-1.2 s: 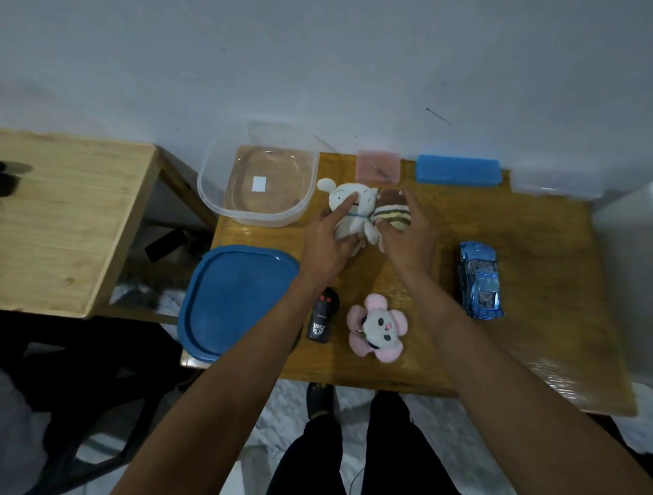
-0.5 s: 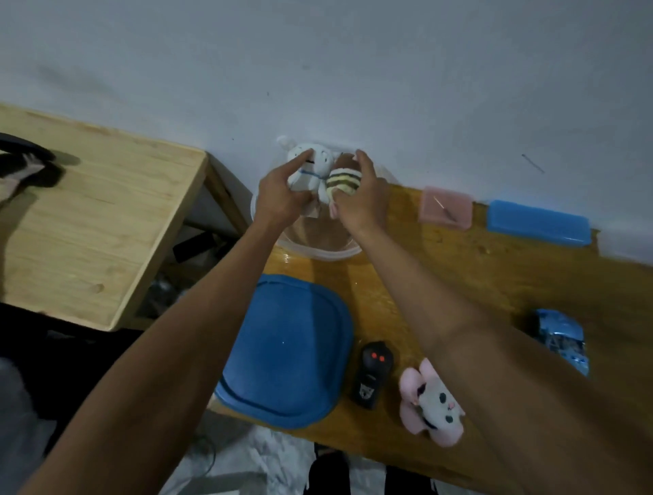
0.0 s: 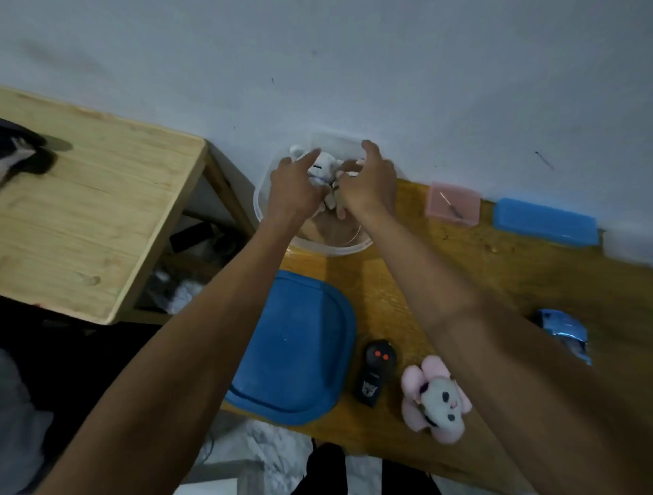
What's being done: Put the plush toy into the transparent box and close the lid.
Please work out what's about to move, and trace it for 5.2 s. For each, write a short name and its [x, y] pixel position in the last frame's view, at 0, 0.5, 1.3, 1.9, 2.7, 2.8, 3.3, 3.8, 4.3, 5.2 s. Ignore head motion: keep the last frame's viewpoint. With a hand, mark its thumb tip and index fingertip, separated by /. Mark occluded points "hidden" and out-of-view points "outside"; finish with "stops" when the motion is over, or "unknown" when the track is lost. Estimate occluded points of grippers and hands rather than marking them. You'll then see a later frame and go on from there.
black remote control: [374, 371] [374, 371] [394, 355] [329, 191] [304, 207] [304, 211] [300, 219] [300, 219] hidden hidden
pink flower plush toy: [436, 399] [436, 399] [435, 376] [375, 197] [337, 212] [339, 213] [343, 222] [343, 222] hidden hidden
blue plastic lid: [289, 347] [289, 347] [289, 347] [289, 347] [289, 347] [289, 347] [284, 353] [275, 353] [315, 236] [327, 190]
left hand: [326, 186]/[316, 152] [402, 334]/[395, 290] [412, 377]/[405, 330] [348, 206]/[329, 154] [310, 210]/[307, 178] [300, 207]/[288, 176] [247, 324]/[210, 297] [250, 350]/[191, 315] [302, 244]/[242, 173] [308, 189]/[271, 143]
right hand: [352, 175]/[368, 142] [432, 270]/[442, 245] [424, 375]/[450, 337] [371, 188]/[400, 152] [336, 198]/[349, 165] [338, 200]/[348, 170] [311, 310]/[325, 280] [301, 325]/[324, 276] [349, 221]/[391, 174] [351, 185]/[390, 161]

